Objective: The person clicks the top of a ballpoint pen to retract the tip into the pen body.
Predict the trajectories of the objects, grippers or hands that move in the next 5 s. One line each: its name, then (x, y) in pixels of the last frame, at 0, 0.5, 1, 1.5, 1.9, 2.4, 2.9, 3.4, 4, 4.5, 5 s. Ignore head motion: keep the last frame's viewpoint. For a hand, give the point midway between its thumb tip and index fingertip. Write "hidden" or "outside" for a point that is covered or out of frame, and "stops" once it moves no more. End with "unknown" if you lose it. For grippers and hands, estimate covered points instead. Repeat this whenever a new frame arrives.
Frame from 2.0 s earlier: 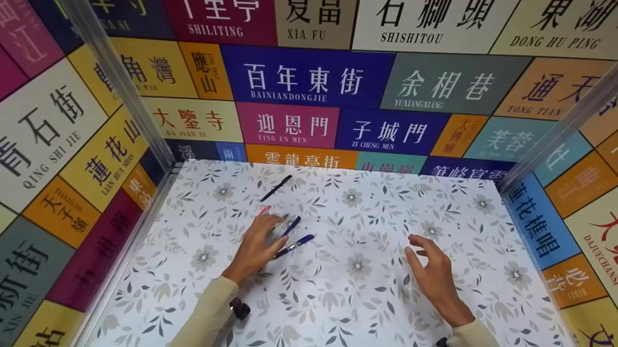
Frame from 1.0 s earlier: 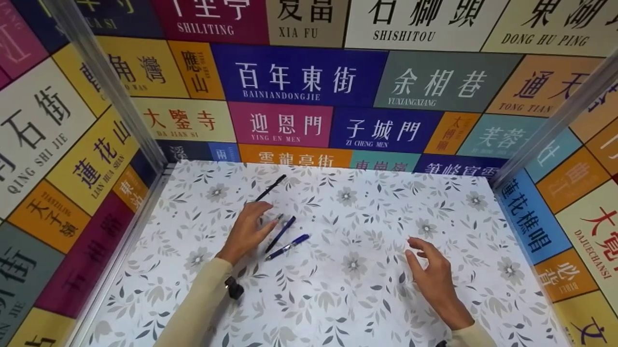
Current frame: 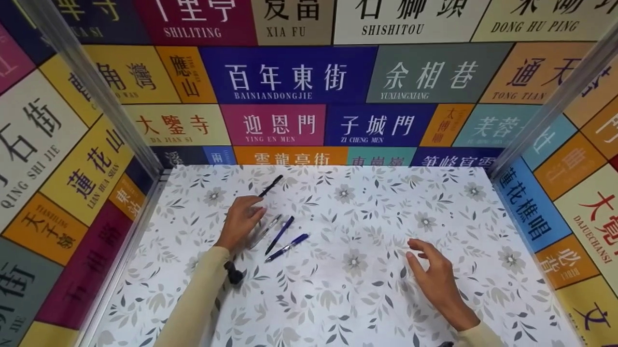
black ballpoint pen: (267, 189) (267, 189) (267, 189) (267, 189) (267, 189) (267, 189) (267, 188) (266, 189) (268, 189) (269, 183) (280, 181)
left hand: (270, 201) (270, 197) (265, 197) (265, 198) (264, 200) (263, 199) (263, 198) (266, 196) (268, 192) (271, 186) (282, 184)

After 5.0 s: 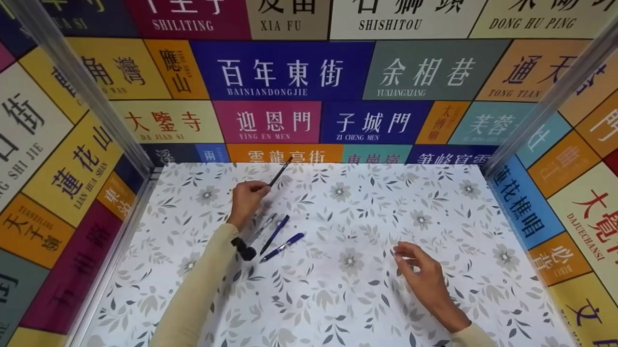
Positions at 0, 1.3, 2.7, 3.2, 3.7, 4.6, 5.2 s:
black ballpoint pen: (275, 179) (311, 189) (349, 217) (357, 225) (364, 232) (364, 235) (363, 240)
left hand: (277, 183) (307, 197) (343, 228) (351, 235) (357, 241) (360, 246) (363, 254)
right hand: (400, 246) (399, 237) (385, 232) (381, 232) (381, 229) (382, 223) (377, 220)

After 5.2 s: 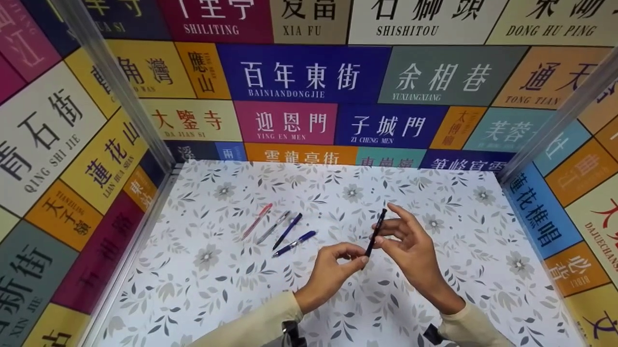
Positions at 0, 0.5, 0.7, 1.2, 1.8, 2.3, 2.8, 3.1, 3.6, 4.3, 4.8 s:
black ballpoint pen: (375, 237) (373, 245) (372, 248) (371, 250) (370, 251) (369, 251) (367, 251) (366, 245) (361, 239) (357, 240) (348, 245)
left hand: (374, 252) (377, 259) (377, 259) (378, 260) (376, 260) (375, 260) (374, 258) (372, 255) (365, 249) (355, 250) (347, 253)
right hand: (388, 218) (382, 222) (380, 223) (378, 227) (378, 227) (376, 225) (373, 225) (375, 219) (386, 216) (398, 221) (397, 226)

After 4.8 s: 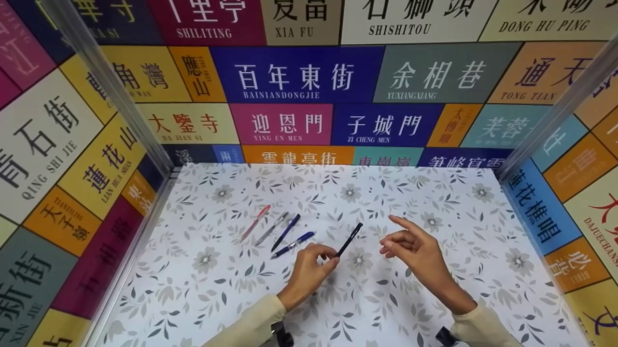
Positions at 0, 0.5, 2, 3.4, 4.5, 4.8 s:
black ballpoint pen: (346, 245) (342, 249) (337, 258) stops
left hand: (345, 253) (340, 257) (335, 264) (330, 260) (293, 235) (283, 230)
right hand: (393, 225) (398, 234) (404, 246) (409, 245) stops

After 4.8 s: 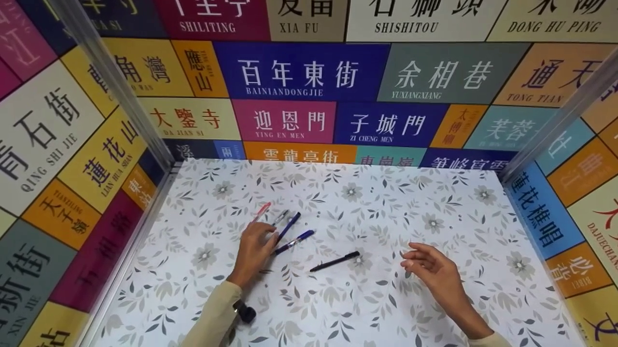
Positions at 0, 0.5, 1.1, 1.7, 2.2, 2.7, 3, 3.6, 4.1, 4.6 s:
red and clear ballpoint pen: (258, 217) (258, 217) (258, 217) (258, 217) (254, 219) (254, 219) (256, 219) (260, 217) (278, 219) (298, 227)
left hand: (283, 227) (265, 220) (258, 218) (258, 221) (258, 220) (258, 221) (257, 221) (264, 221) (282, 225) (301, 232)
right hand: (413, 248) (416, 250) (416, 252) (415, 253) (414, 254) (412, 253) (413, 253) (412, 254) (408, 251) (399, 248)

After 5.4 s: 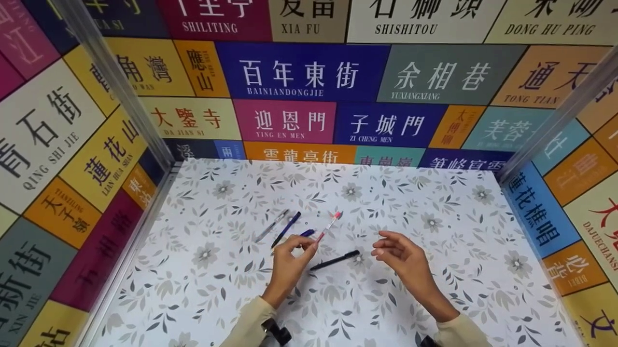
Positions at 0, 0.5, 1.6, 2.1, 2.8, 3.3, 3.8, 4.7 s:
red and clear ballpoint pen: (323, 234) (331, 234) (345, 238) (352, 241) (359, 243) (360, 250) (362, 254) (363, 254)
left hand: (324, 240) (332, 240) (346, 244) (352, 247) (359, 252) (364, 257) (369, 260) (370, 261)
right hand: (384, 238) (377, 235) (373, 227) (371, 226) (373, 226) (373, 226) (372, 227) (369, 231)

